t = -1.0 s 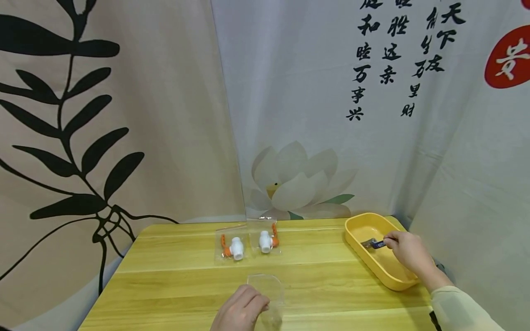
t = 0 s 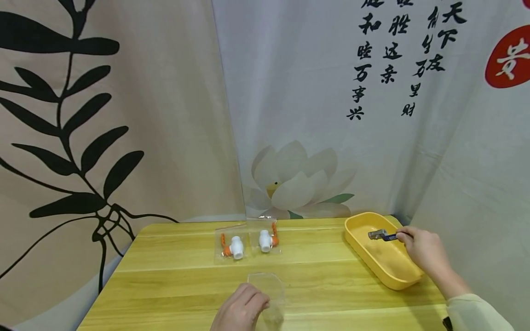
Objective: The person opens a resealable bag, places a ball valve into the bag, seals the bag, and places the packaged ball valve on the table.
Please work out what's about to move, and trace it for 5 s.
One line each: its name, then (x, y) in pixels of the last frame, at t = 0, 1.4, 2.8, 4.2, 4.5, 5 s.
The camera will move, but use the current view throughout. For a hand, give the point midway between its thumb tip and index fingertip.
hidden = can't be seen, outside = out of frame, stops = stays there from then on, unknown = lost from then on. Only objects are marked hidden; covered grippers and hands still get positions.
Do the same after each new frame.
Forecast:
metal ball valve with blue handle: (379, 235) (319, 239) (283, 281) (289, 296) stops
clear resealable bag: (268, 297) (269, 296) (278, 293) (284, 299) stops
left hand: (265, 304) (267, 304) (276, 296) (284, 299) stops
right hand: (391, 234) (341, 240) (289, 280) (289, 292) stops

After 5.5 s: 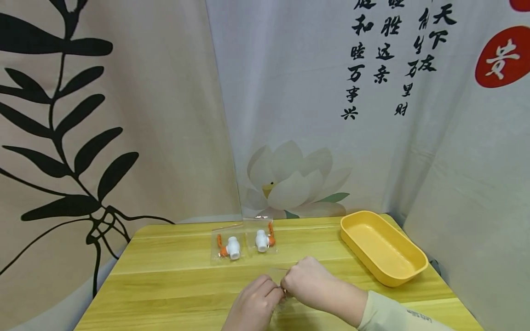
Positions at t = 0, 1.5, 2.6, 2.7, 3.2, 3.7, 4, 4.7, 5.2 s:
clear resealable bag: (282, 297) (281, 289) stops
left hand: (280, 299) (272, 288) (264, 274) (264, 275) (262, 275) (261, 269) (259, 270) (255, 265) (258, 265)
right hand: (285, 293) (289, 277) (289, 268) (290, 268) (289, 268) (291, 267) (291, 267) (294, 267) (296, 268)

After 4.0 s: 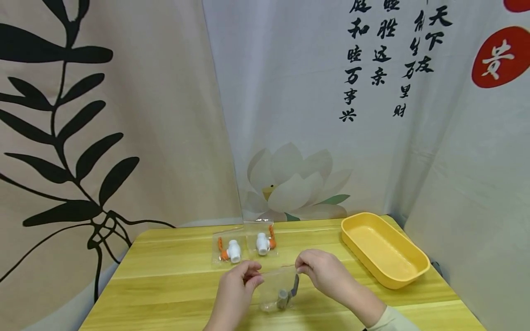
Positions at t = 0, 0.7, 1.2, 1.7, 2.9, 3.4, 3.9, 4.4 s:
metal ball valve with blue handle: (285, 297) (286, 297) (286, 297) (287, 297) (287, 297) (286, 301) (283, 300) (271, 305)
right hand: (291, 269) (294, 269) (296, 270) (273, 272) (266, 276) (265, 278) (265, 278) (271, 276)

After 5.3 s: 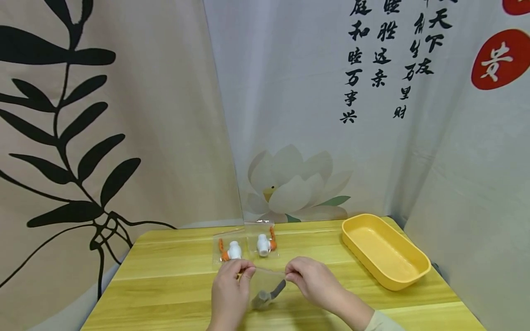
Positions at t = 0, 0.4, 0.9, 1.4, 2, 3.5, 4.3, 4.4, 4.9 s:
metal ball valve with blue handle: (265, 298) (271, 299) (280, 302) stops
clear resealable bag: (267, 290) (268, 291) (273, 294) stops
left hand: (250, 267) (251, 270) (253, 275) (254, 275) (255, 275) (262, 277) stops

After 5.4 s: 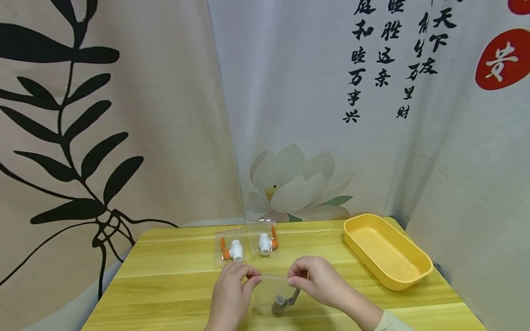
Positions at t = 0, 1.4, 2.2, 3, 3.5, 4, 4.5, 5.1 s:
metal ball valve with blue handle: (282, 303) (284, 311) (280, 311) (277, 310) (276, 310) (274, 308) (267, 304) (270, 304)
left hand: (257, 277) (270, 276) (267, 275) (272, 278) (270, 277) (265, 275) (259, 274) (253, 272)
right hand: (282, 282) (271, 280) (273, 282) (273, 283) (274, 283) (279, 283) stops

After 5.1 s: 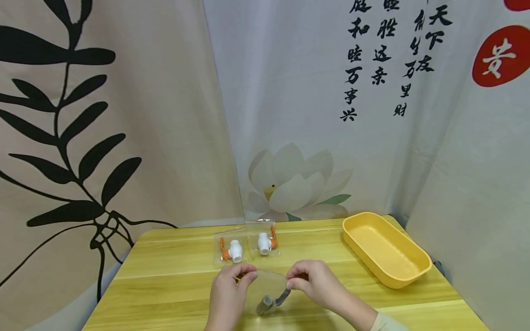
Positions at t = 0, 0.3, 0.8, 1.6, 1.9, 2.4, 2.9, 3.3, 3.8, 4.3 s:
left hand: (252, 272) (255, 273) (250, 273) (252, 276) (251, 279) (253, 277) (256, 276) (260, 278) (263, 279) (264, 281)

